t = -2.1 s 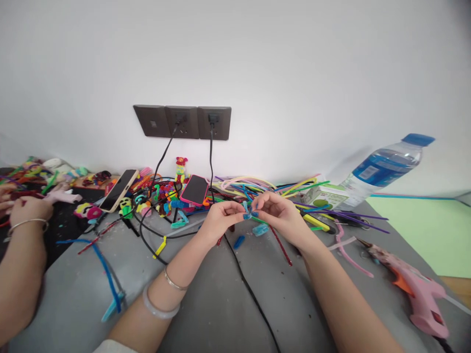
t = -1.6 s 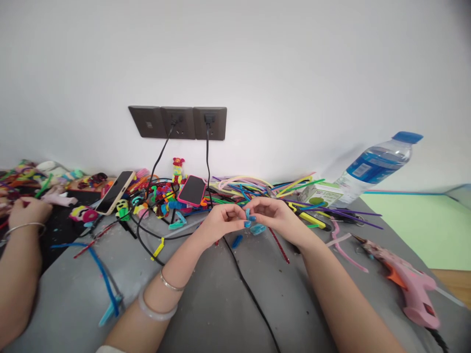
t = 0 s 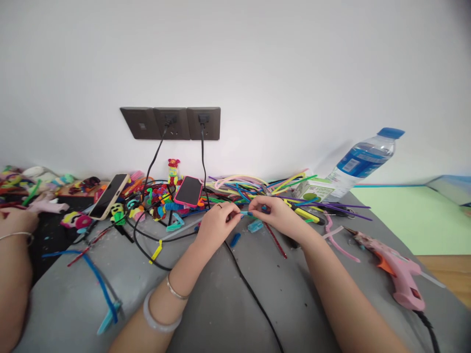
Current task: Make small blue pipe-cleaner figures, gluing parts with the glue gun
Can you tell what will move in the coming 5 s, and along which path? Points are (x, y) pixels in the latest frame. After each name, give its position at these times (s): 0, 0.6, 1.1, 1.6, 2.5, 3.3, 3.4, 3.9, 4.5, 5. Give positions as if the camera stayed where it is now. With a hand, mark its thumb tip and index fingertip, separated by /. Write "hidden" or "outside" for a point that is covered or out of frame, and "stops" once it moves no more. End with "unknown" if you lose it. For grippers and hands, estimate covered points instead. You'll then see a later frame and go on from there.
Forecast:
light blue pipe-cleaner figure body: (255, 227) (255, 225) (252, 221) (242, 211) (240, 207) (241, 208) (241, 208) (240, 209) (241, 207) (237, 203)
short light blue pipe-cleaner piece: (245, 213) (251, 201) (252, 205) (248, 207) (245, 205) hidden hidden hidden hidden (247, 203)
left hand: (239, 217)/(240, 217) (253, 231)/(250, 226) (246, 226)/(247, 219) (242, 218)/(241, 207) (240, 206)/(238, 198) (241, 206)/(234, 203) (240, 205)/(235, 199) (234, 199)/(237, 199) (230, 194)/(233, 196) (224, 193)/(234, 198)
right hand: (251, 210)/(251, 214) (256, 203)/(258, 204) (257, 207)/(258, 208) (250, 208)/(253, 211) (246, 207)/(249, 212) (245, 208)/(248, 209) (246, 206)/(244, 202) (246, 207)/(244, 204) (247, 207)/(247, 204) (250, 207)/(252, 206)

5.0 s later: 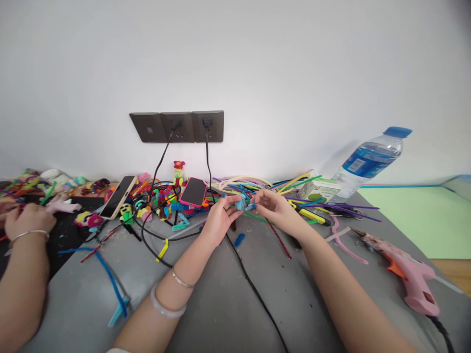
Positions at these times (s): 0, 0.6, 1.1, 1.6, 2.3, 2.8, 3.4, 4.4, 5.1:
light blue pipe-cleaner figure body: (241, 203) (243, 208) (246, 211) (248, 213) (247, 212) (244, 204) (249, 206) (250, 211) (253, 202)
short light blue pipe-cleaner piece: (251, 203) (250, 223) stops
left hand: (228, 193)/(238, 198) (244, 202)/(248, 204) (250, 209)/(250, 205) (250, 211)/(250, 206) (246, 204)/(250, 206) (250, 212)/(243, 203) (252, 215)/(246, 202) (247, 211)/(245, 212) (242, 204)/(239, 207)
right hand: (254, 207)/(256, 206) (244, 210)/(239, 207) (247, 211)/(252, 219) (251, 214)/(255, 221) (262, 201)/(268, 211) (260, 202)/(260, 206) (253, 209)/(251, 205) (252, 212)/(250, 211) (258, 204)/(255, 200)

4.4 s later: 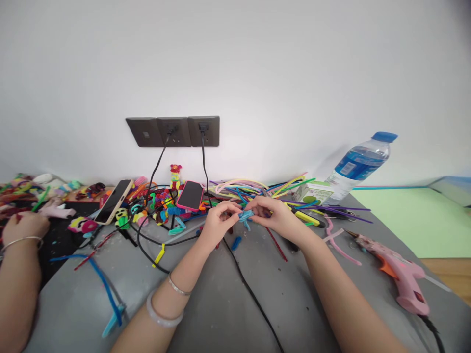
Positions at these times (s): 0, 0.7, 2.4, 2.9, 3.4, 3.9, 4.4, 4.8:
pink hot glue gun: (398, 268) (398, 268) (398, 268) (423, 273) (362, 188) (274, 205) (271, 208) (271, 209)
light blue pipe-cleaner figure body: (247, 215) (249, 206) (252, 218) (249, 214) (236, 203) stops
left hand: (243, 215)/(242, 215) (238, 207)/(235, 211) (241, 222)/(249, 218) (246, 219)/(242, 211) (236, 208)/(232, 200) stops
right hand: (248, 216)/(246, 214) (254, 208)/(252, 203) (447, 281)/(456, 288) (414, 290)/(414, 299) (349, 206)/(353, 232) (279, 219)/(279, 229) (273, 223)/(272, 232) (273, 224)/(276, 233)

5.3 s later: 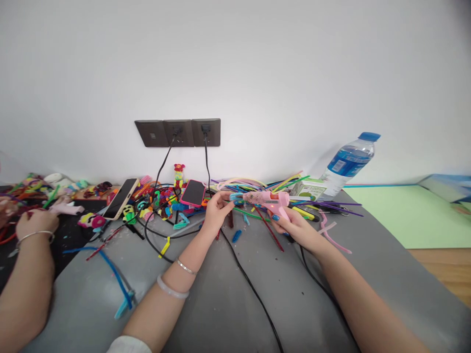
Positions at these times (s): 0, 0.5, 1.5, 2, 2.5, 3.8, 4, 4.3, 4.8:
pink hot glue gun: (271, 201) (273, 199) hidden hidden hidden (388, 257) stops
light blue pipe-cleaner figure body: (236, 197) (235, 196) (235, 196) (236, 197) (234, 197) (240, 201) (242, 202) stops
short light blue pipe-cleaner piece: (247, 220) (247, 220) (247, 220) (247, 220) (247, 220) (254, 195) (251, 195) (247, 199) (246, 200)
left hand: (237, 202)/(232, 196) (236, 200)/(230, 195) (234, 200)/(231, 193) (235, 201)/(232, 193) (233, 199)/(229, 193) (240, 202)/(236, 198) (241, 204)/(239, 198) stops

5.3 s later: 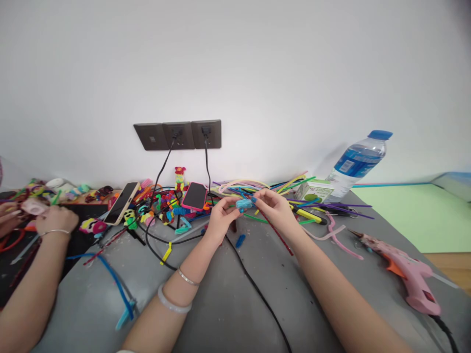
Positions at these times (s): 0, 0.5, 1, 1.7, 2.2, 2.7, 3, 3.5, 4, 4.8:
right hand: (252, 198)/(255, 201) (246, 204)/(254, 201) (246, 204)/(254, 201) (246, 206)/(252, 201) (246, 202)/(247, 200) (247, 204)/(247, 201) (246, 207)/(246, 200) (245, 206)/(247, 199) (246, 207)/(249, 198) (248, 203)/(246, 201)

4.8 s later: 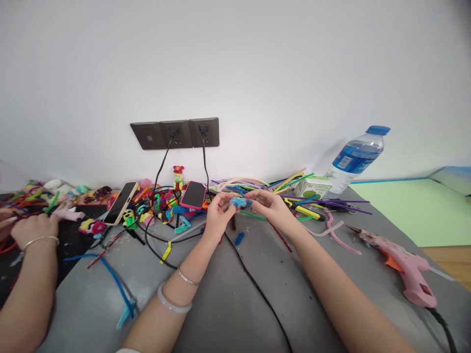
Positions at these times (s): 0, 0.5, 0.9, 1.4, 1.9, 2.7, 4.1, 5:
right hand: (247, 201)/(245, 199) (246, 202)/(244, 202) (248, 201)/(246, 201) (247, 203)/(245, 203) (249, 202)/(246, 203) (251, 203)/(251, 206) (248, 203)/(246, 203) (248, 202)/(246, 202)

